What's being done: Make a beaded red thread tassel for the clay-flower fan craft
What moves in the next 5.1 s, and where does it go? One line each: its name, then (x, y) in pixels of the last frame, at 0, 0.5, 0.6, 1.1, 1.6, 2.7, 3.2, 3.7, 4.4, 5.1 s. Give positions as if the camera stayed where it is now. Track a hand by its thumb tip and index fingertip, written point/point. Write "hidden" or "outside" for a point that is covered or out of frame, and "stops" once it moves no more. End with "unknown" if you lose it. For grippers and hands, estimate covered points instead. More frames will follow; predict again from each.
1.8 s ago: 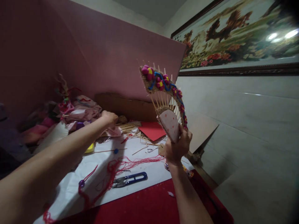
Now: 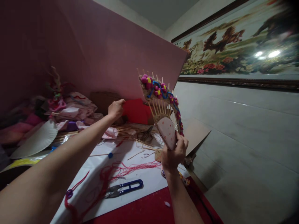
clay-flower stick fan: (164, 111) (163, 111) (164, 111) (162, 112) (156, 113) (149, 120) (149, 120) (149, 119) (149, 118) (160, 113)
red paper sheets: (136, 111) (129, 104) (128, 108) (131, 111) (130, 118) stops
small brown bowl: (12, 176) (12, 176) (12, 176) (12, 176) (12, 176) hidden outside (19, 180) (23, 177) (13, 172)
left hand: (123, 106)/(126, 104) (118, 105)/(115, 105) (118, 108)/(115, 107) (123, 113)/(120, 112) (121, 115)/(119, 112) (59, 170)/(70, 151) outside/(32, 154) (26, 178)/(45, 154) (37, 173)/(51, 152) (86, 192)/(91, 183)
right hand: (170, 141)/(174, 132) (171, 141)/(175, 132) (171, 141)/(175, 132) (170, 141)/(174, 131) (168, 143)/(170, 132) (160, 147)/(162, 136) (160, 146)/(161, 136) (160, 146)/(162, 135) (160, 146)/(162, 135) (166, 142)/(171, 134)

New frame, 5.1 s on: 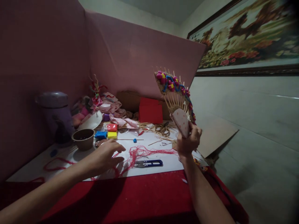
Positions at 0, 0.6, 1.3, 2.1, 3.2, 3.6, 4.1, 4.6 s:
clay-flower stick fan: (178, 104) (210, 94) (194, 99) (176, 103) (171, 106) (165, 108) (162, 108) (162, 109)
long bundle of red thread: (136, 152) (143, 152) (136, 164) (144, 158) (144, 176) stops
thin bamboo stick: (130, 139) (130, 139) (130, 139) (130, 139) (130, 139) (130, 139) (139, 139) hidden
left hand: (124, 156)/(125, 152) (141, 155)/(138, 157) (139, 162)/(138, 164) (144, 158)/(144, 155) (120, 139)/(118, 144) (120, 142)/(119, 145) (135, 142)/(137, 144) (128, 130)/(128, 129)
right hand: (183, 129)/(188, 122) (203, 128)/(212, 122) (193, 130)/(200, 121) (184, 131)/(187, 121) (181, 132)/(183, 122) (177, 131)/(179, 122) (175, 132)/(177, 123) (176, 132)/(176, 123)

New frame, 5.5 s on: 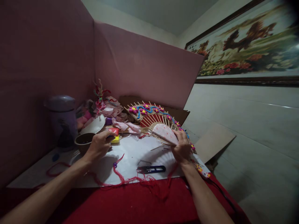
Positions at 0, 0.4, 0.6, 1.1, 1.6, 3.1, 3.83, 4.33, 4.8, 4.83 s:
clay-flower stick fan: (159, 123) (149, 132) (145, 137) (145, 139) (143, 138) (140, 142) stops
small blue bead: hidden (107, 138) (105, 138) (104, 132) hidden (118, 142) hidden hidden (86, 112) (86, 111)
left hand: (114, 137)/(116, 138) (107, 130)/(110, 134) (107, 128)/(111, 126) (107, 132)/(111, 127) (118, 136)/(118, 136) (122, 141)/(124, 141) (95, 121)/(94, 121) (94, 121)/(94, 119) (85, 117)/(87, 109) (83, 117)/(84, 107)
right hand: (174, 138)/(172, 131) (166, 145)/(160, 136) (162, 148)/(156, 139) (156, 155)/(153, 142) (152, 156)/(151, 141) (178, 135)/(175, 136) (176, 135)/(174, 136) stops

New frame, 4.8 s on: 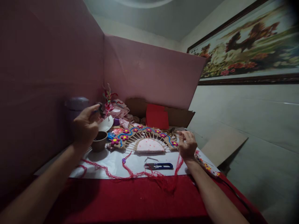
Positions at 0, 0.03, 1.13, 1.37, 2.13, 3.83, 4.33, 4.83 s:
long bundle of red thread: (155, 177) (155, 177) (155, 177) (155, 177) (92, 167) (142, 103) (153, 98) (138, 110)
left hand: (99, 114)/(101, 107) (97, 113)/(99, 105) (67, 139)/(70, 137) unknown
right hand: (180, 132)/(178, 134) (180, 132)/(178, 134) (179, 133)/(178, 136) (179, 133)/(178, 135) (80, 211)/(78, 188) (219, 88)/(227, 102) (223, 75)/(230, 81) (175, 107)/(182, 108)

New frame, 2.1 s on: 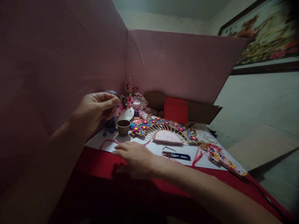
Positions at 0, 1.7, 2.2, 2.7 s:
long bundle of red thread: (119, 146) (163, 95) (174, 90) (159, 101)
right hand: (116, 171)/(113, 157) (255, 76)/(264, 92) (263, 60)/(274, 67) (198, 98)/(206, 99)

